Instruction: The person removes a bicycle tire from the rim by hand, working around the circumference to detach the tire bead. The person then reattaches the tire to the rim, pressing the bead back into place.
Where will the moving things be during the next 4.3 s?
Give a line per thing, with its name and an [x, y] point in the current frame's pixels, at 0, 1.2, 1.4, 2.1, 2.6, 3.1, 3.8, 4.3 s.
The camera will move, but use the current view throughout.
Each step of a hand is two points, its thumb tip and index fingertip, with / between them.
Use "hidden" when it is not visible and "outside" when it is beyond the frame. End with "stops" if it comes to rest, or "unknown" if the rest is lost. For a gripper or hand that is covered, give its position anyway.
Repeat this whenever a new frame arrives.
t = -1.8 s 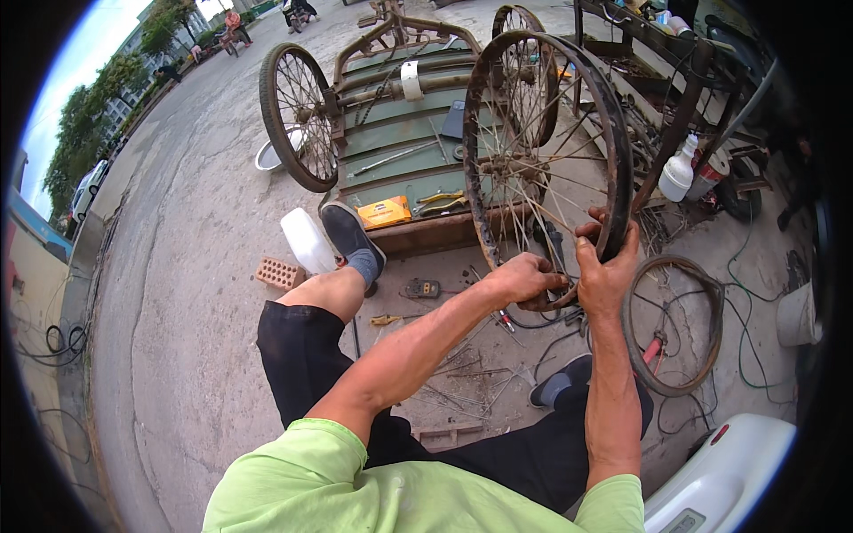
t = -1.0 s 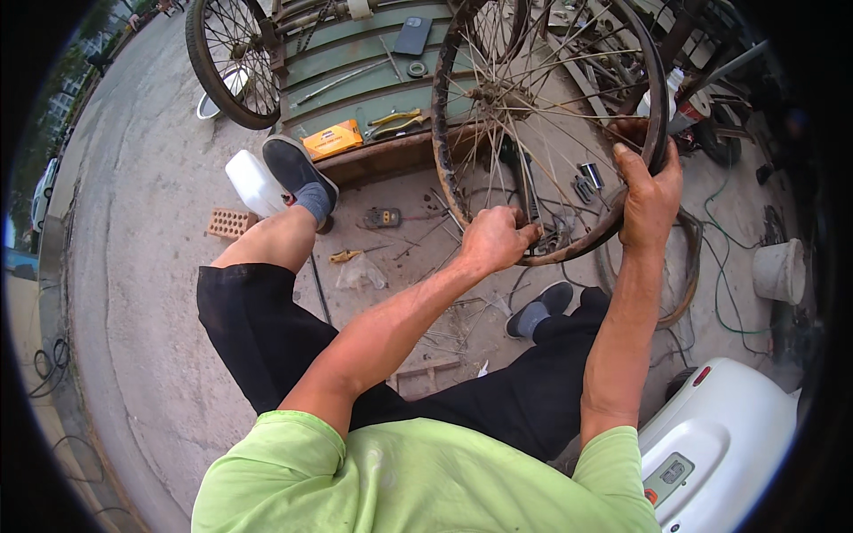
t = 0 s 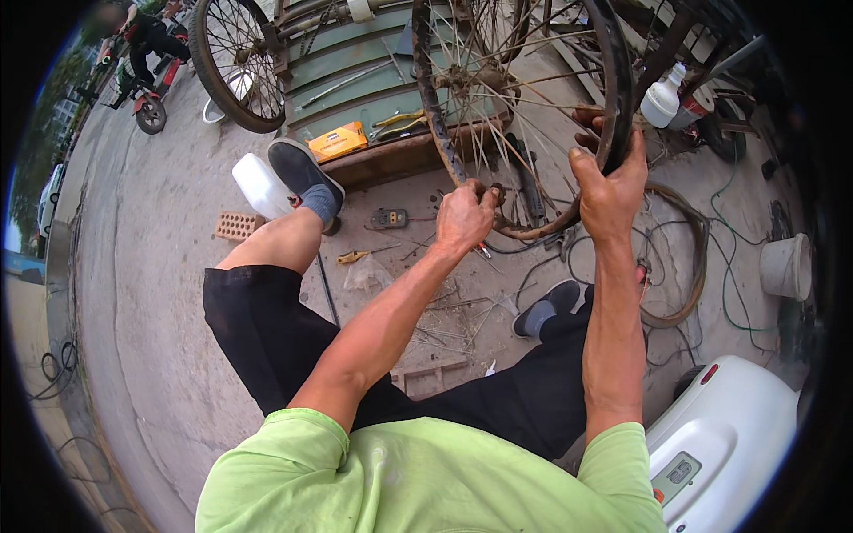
left hand: [498, 192]/[487, 197] [538, 212]/[525, 214] [537, 206]/[519, 220] [529, 202]/[530, 208] [517, 198]/[511, 215] [515, 191]/[512, 202] [517, 193]/[521, 207] [534, 199]/[520, 217]
right hand: [574, 148]/[594, 118] [587, 153]/[602, 124] [586, 152]/[600, 124] [584, 155]/[601, 125] [569, 151]/[591, 128] [560, 151]/[583, 125] [556, 152]/[577, 127] [583, 153]/[599, 121]

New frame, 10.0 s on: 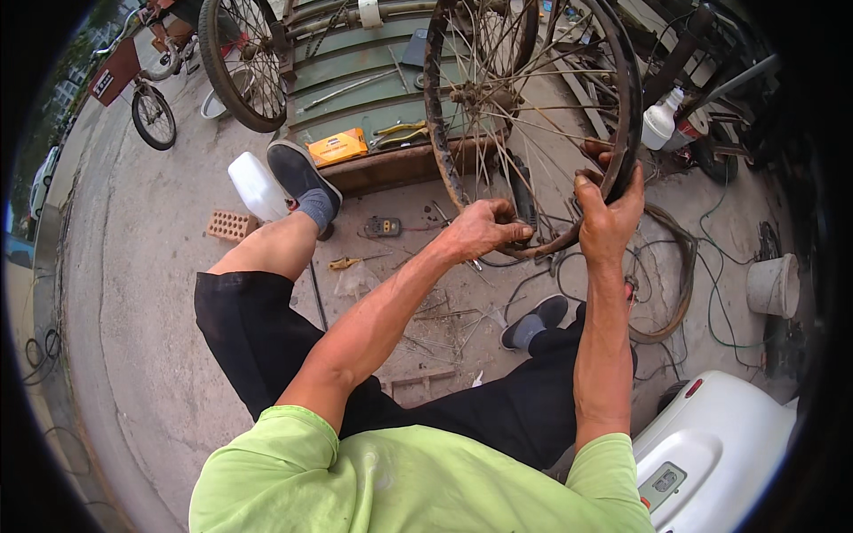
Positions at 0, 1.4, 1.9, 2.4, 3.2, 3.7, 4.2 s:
rusty spoked wheel rim without tire: [522, 104] [527, 115] [509, 100] [509, 101] [514, 102] [514, 101] [539, 95]
left hand: [532, 232]/[514, 228] [522, 240]/[527, 228] [533, 238]/[533, 225] [536, 234]/[537, 230] [541, 239]/[536, 221] [537, 237]/[514, 225] [522, 234]/[515, 233]
right hand: [582, 176]/[602, 153] [583, 197]/[605, 172] [584, 198]/[606, 171] [578, 195]/[599, 168] [573, 194]/[595, 169] [566, 196]/[590, 169] [556, 191]/[585, 169]

